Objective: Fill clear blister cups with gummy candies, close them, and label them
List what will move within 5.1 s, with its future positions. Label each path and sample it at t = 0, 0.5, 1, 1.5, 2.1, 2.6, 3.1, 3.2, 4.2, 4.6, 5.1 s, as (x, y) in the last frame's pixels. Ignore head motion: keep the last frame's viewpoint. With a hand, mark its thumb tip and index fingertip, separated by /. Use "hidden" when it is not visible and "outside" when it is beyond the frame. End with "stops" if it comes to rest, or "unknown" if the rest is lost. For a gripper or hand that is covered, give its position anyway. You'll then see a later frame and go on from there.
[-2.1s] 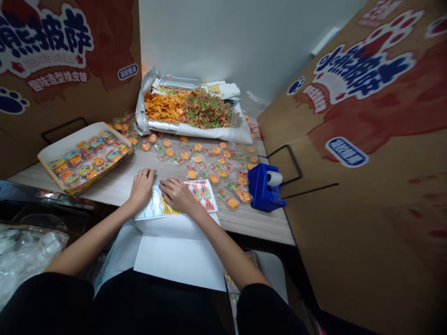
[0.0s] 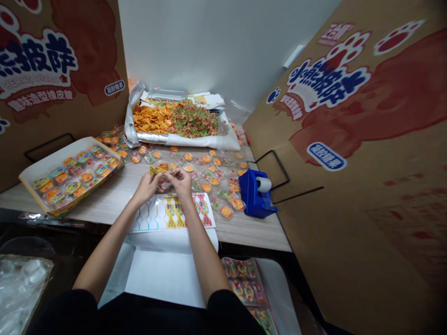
clear gummy blister cup: (163, 181) (161, 176) (158, 175) (153, 181) (58, 189) hidden hidden hidden hidden hidden hidden
yellow sticker label: (160, 171) (159, 171) (157, 171) (152, 177) hidden hidden hidden hidden hidden hidden hidden
yellow sticker label: (170, 211) (170, 211) (170, 211) (170, 211) (170, 211) (170, 211) (170, 211) (165, 225) (216, 177) (178, 178) (172, 179)
left hand: (167, 173)/(166, 176) (157, 176)/(148, 168) (157, 177)/(157, 178) (160, 183)/(156, 177) (76, 187)/(70, 180) (142, 207)/(146, 192) (153, 213)/(161, 197) (153, 213)/(161, 197) (174, 192)/(172, 185) (172, 176)/(175, 174) (175, 174)/(174, 176)
right hand: (164, 172)/(171, 175) (161, 175)/(169, 179) (160, 173)/(168, 174) (157, 180)/(156, 175) (161, 185)/(156, 179) (165, 203)/(158, 201) (171, 203)/(166, 206) (172, 207)/(166, 205) (230, 181)/(232, 181) (189, 180)/(193, 179) (179, 179)/(184, 181)

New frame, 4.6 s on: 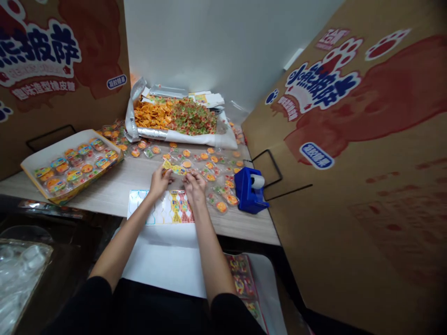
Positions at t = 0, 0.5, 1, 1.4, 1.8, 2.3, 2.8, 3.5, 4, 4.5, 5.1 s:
clear gummy blister cup: (153, 151) (153, 151) (153, 151) (153, 151) (153, 151) (153, 151) (153, 151) (153, 151) (153, 150) (163, 161) (171, 163)
yellow sticker label: (175, 207) (175, 207) (175, 207) (175, 207) (175, 207) (175, 207) (175, 207) (207, 191) (173, 161) (174, 147) (172, 150)
left hand: (170, 171)/(173, 169) (173, 168)/(172, 171) (172, 171)/(162, 166) (172, 174)/(174, 175) (177, 179)/(175, 176) unknown
right hand: (186, 174)/(191, 174) (177, 173)/(182, 176) (175, 174)/(180, 176) (177, 171)/(187, 171) (177, 174)/(174, 173) (165, 187)/(160, 184) (173, 195)/(168, 193) (214, 188)/(212, 193) (171, 162)/(176, 167) (177, 160)/(181, 166) (176, 160)/(181, 166)

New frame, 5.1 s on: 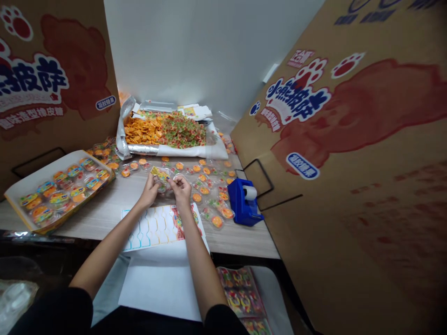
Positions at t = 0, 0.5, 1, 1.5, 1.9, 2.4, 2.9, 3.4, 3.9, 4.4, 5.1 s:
clear gummy blister cup: (163, 183) (163, 180) (165, 178) (164, 180) (158, 186) (71, 180) hidden hidden hidden hidden hidden
clear gummy blister cup: hidden hidden hidden (161, 172) (161, 172) (161, 172) (161, 172) (161, 172) (164, 171) (164, 184) (169, 185)
red sticker label: (177, 223) (177, 223) (177, 223) (177, 223) (177, 223) (177, 223) (177, 223) (176, 229) (188, 182) (172, 177) (167, 173)
left hand: (163, 182)/(161, 172) (165, 180)/(162, 182) (164, 182)/(158, 174) (165, 183)/(164, 183) (160, 187)/(158, 184) (94, 181)/(84, 181) (160, 222)/(166, 209) (155, 223)/(164, 208) (158, 177)/(163, 170) (164, 186)/(162, 185) (170, 177)/(169, 179)
right hand: (168, 178)/(174, 183) (163, 180)/(171, 183) (167, 182)/(169, 183) (168, 181)/(174, 183) (164, 187)/(165, 183) (171, 212)/(162, 207) (175, 213)/(168, 214) (179, 221)/(175, 221) (196, 183)/(201, 186) (178, 182)/(184, 187) (173, 178)/(181, 183)

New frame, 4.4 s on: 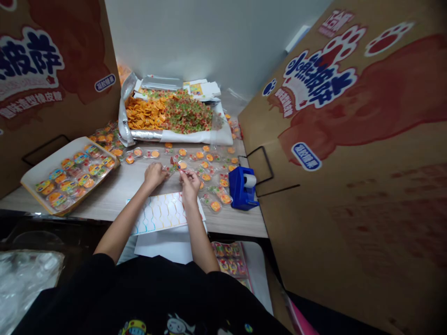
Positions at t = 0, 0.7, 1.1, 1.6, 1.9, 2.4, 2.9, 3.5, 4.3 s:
clear gummy blister cup: (167, 171) (172, 175) (169, 174) (166, 173) (160, 183) (120, 175) (69, 198) hidden hidden
red sticker label: (175, 167) (171, 165) (169, 167) (165, 170) (156, 178) (109, 170) hidden hidden hidden
left hand: (167, 173)/(164, 171) (174, 167)/(172, 168) (171, 170)/(165, 168) (167, 173)/(166, 173) (162, 183)/(159, 180) (126, 178)/(123, 179) (84, 195)/(77, 187) (153, 210)/(153, 194) (166, 205)/(167, 191)
right hand: (180, 170)/(186, 174) (176, 167)/(183, 172) (170, 171)/(177, 170) (171, 172)/(181, 172) (162, 180)/(161, 180) (122, 174)/(121, 164) (104, 161)/(100, 165) (176, 186)/(166, 185) (185, 196)/(181, 196)

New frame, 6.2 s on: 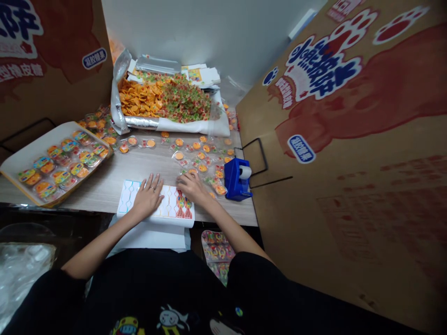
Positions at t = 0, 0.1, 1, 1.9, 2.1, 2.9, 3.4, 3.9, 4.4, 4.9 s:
clear gummy blister cup: (178, 155) (178, 155) (182, 155) (167, 176) (167, 174) (168, 175) (169, 177) (167, 179) (167, 182) (87, 150)
red sticker label: (180, 204) (180, 204) (180, 204) (215, 169) (168, 174) (166, 174) (169, 172) (168, 174) (167, 178) hidden
left hand: (162, 196)/(163, 181) (162, 196)/(163, 181) (181, 156)/(186, 155) (170, 180)/(168, 176) (170, 180)/(168, 179) (171, 179)/(169, 179) (169, 178)/(159, 172) (166, 177)/(166, 179) (169, 184)/(168, 180) (92, 151)/(90, 149)
right hand: (180, 187)/(179, 190) (178, 187)/(178, 190) (183, 196)/(177, 189) (213, 170)/(218, 163) (177, 173)/(183, 168) (172, 174)/(179, 171) (173, 173)/(177, 176) (170, 176)/(176, 177) (169, 180)/(166, 177) (184, 192)/(177, 186)

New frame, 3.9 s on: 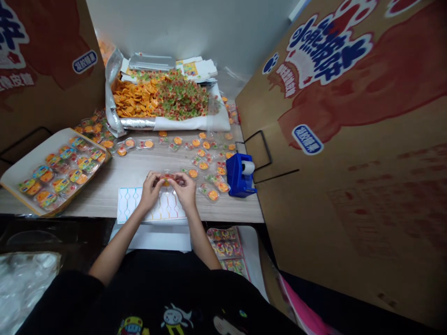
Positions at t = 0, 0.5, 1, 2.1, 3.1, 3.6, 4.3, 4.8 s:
clear gummy blister cup: (166, 181) (166, 184) (84, 157) hidden hidden hidden hidden hidden
clear gummy blister cup: (190, 172) (190, 172) (190, 172) (190, 172) (190, 172) (183, 168) (174, 168) (180, 174)
red sticker label: (189, 206) (189, 206) (189, 206) (189, 206) (189, 206) (216, 219) (182, 170) (176, 167)
left hand: (165, 179)/(165, 181) (169, 186)/(168, 181) (89, 158)/(87, 156) (172, 192)/(175, 181) (180, 178)/(191, 165) (181, 172)/(182, 166) (181, 175)/(173, 160) (178, 166)/(174, 164)
right hand: (169, 177)/(175, 178) (168, 182)/(165, 179) (185, 193)/(177, 187) (185, 193)/(181, 190) (187, 191)/(182, 188) (224, 229)/(235, 231) (183, 169)/(189, 171) (182, 167)/(189, 172)

